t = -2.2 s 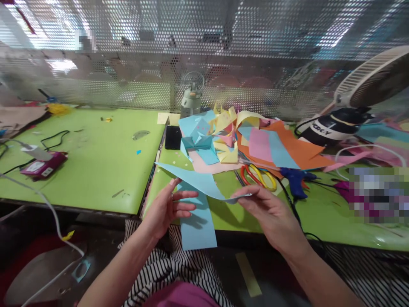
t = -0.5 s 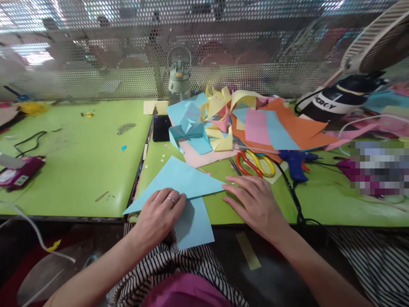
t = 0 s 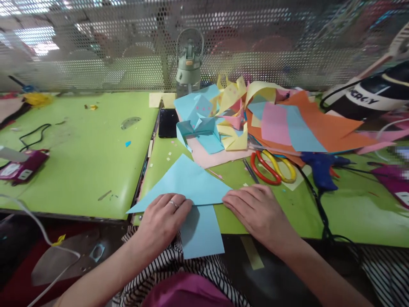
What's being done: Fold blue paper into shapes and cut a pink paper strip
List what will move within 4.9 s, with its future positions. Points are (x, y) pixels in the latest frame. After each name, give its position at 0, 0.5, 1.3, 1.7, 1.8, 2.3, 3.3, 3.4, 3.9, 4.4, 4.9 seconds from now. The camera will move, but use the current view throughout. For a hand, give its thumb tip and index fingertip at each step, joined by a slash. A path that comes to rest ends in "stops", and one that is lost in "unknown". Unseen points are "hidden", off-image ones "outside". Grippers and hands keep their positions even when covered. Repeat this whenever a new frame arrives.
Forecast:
light blue paper triangle: (185, 183) (185, 181) (170, 160) (182, 177) (184, 176) (184, 181) (188, 183) (188, 183) (184, 183) (187, 185) (188, 185)
light blue rectangular paper strip: (201, 230) (201, 230) (210, 202) (341, 72) (284, 104) (248, 133) stops
left hand: (183, 205)/(191, 203) (177, 197)/(177, 202) (159, 178)/(161, 179) (173, 196)/(176, 196) (173, 197)/(177, 198) (175, 202)/(180, 202) (168, 197)/(163, 201) (164, 196)/(160, 200) (152, 195)/(149, 198) (150, 197)/(143, 201) (141, 197)/(136, 200)
right hand: (230, 201)/(223, 201) (224, 194)/(224, 199) (225, 218)/(214, 218) (329, 110)/(311, 106) (292, 123)/(283, 116) (206, 206)/(203, 202) (200, 198)/(210, 203) (200, 197)/(210, 203) (198, 196)/(210, 201) (215, 195)/(228, 202) (226, 197)/(232, 200)

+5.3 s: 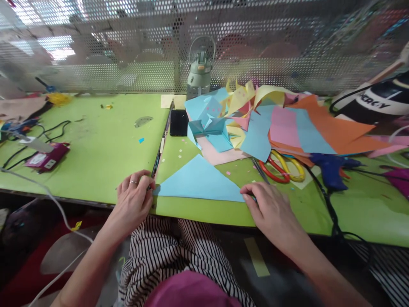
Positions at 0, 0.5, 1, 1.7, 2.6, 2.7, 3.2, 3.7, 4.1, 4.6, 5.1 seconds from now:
light blue paper triangle: (199, 182) (200, 180) (200, 177) (198, 174) (198, 179) (200, 177) (200, 180) (198, 182) (204, 188) (206, 191) (209, 188)
left hand: (149, 190)/(153, 188) (149, 188)/(153, 186) (192, 221)/(198, 195) (226, 244)/(214, 194) (193, 243)/(176, 189) (204, 247)/(193, 196) (182, 237)/(169, 190) (166, 228)/(158, 194) (190, 220)/(195, 204) (188, 215)/(195, 213) (192, 202)/(189, 205)
right hand: (245, 193)/(243, 194) (256, 198)/(244, 190) (252, 194)/(245, 191) (209, 218)/(205, 192) (201, 225)/(205, 192) (195, 228)/(200, 194) (225, 232)/(232, 198) (231, 225)/(235, 197) (221, 221)/(223, 205) (227, 215)/(221, 212) (226, 206)/(228, 210)

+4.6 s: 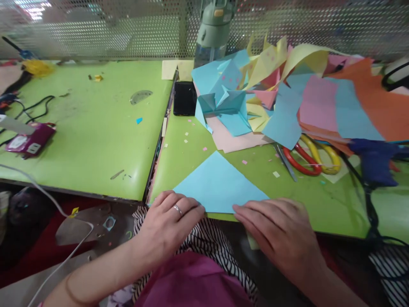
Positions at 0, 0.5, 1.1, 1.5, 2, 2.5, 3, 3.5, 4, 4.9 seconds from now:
light blue paper triangle: (217, 185) (221, 182) (218, 180) (217, 179) (218, 177) (217, 181) (219, 181) (222, 184) (223, 182) (221, 185)
left hand: (196, 213)/(204, 210) (201, 197)/(196, 200) (186, 194)/(176, 194) (158, 186)/(150, 190) (242, 252)/(230, 199) (239, 251)/(228, 201) (238, 233)/(231, 198) (227, 210)/(228, 212) (228, 201)/(220, 208) (189, 194)/(184, 187)
right hand: (243, 214)/(235, 209) (243, 204)/(242, 207) (239, 196)/(247, 203) (238, 201)/(247, 201) (237, 194)/(246, 200) (268, 200)/(275, 206) (276, 203)/(276, 207) (274, 216)/(274, 217) (274, 207)/(277, 213) (281, 205)/(278, 203)

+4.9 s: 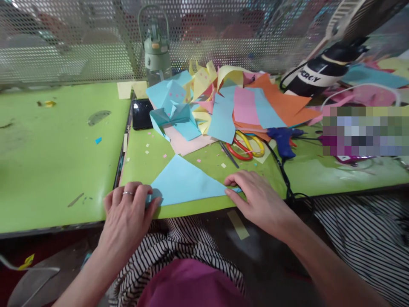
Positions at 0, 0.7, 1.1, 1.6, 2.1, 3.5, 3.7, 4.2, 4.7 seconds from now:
light blue paper triangle: (181, 182) (176, 177) (178, 178) (180, 180) (177, 184) (188, 175) (203, 159) (163, 165) (181, 173)
left hand: (154, 197)/(149, 193) (194, 231)/(185, 195) (207, 234)/(195, 195) (186, 234)/(170, 194) (142, 225)/(128, 197) (186, 150)/(184, 157) (131, 139)/(136, 147) (148, 181)/(153, 177) (190, 220)/(181, 190)
right hand: (227, 186)/(226, 186) (221, 184)/(223, 181) (198, 216)/(189, 194) (204, 225)/(209, 189) (211, 210)/(208, 192) (197, 149)/(196, 156) (237, 126)/(236, 141) (186, 198)/(183, 187) (207, 216)/(196, 211)

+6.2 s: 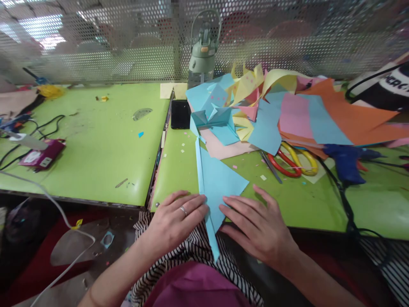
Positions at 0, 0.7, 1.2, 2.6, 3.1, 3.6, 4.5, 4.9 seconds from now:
light blue paper triangle: (219, 188) (204, 205) (204, 202) (213, 207) (227, 220) (225, 193) (214, 196) (216, 217)
left hand: (199, 213)/(210, 207) (192, 236)/(193, 206) (183, 220)/(196, 210) (185, 204)/(203, 199) (209, 221)/(216, 215) (215, 202)/(206, 206) (200, 181)/(193, 178) (207, 186)/(200, 171)
right hand: (223, 221)/(220, 210) (225, 222)/(216, 212) (221, 218)/(219, 204) (247, 215)/(237, 216) (254, 217)/(247, 213) (238, 208)/(237, 194) (227, 209)/(219, 209) (227, 244)/(212, 245)

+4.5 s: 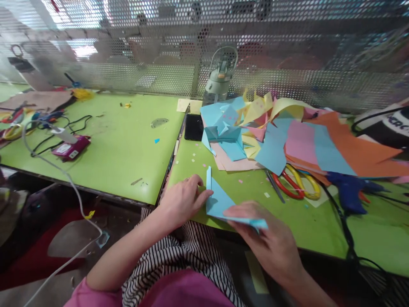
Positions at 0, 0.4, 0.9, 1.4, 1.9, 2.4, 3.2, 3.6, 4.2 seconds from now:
light blue paper triangle: (220, 205) (221, 224) (224, 221) (222, 220) (221, 222) (231, 241) (234, 248) (234, 247) (232, 242)
left hand: (207, 190)/(201, 186) (214, 195)/(209, 181) (218, 200)/(217, 210) (217, 204)/(214, 214) (216, 205)/(214, 215) (219, 217)/(214, 228) (221, 221)/(221, 230) (222, 222)/(221, 227) (221, 211)/(219, 218)
right hand: (232, 217)/(225, 216) (231, 247)/(217, 246) (221, 208)/(225, 219) (217, 206)/(221, 217) (217, 208)/(221, 219) (230, 196)/(229, 190) (226, 202)/(225, 203) (226, 201)/(225, 206) (225, 203)/(220, 198)

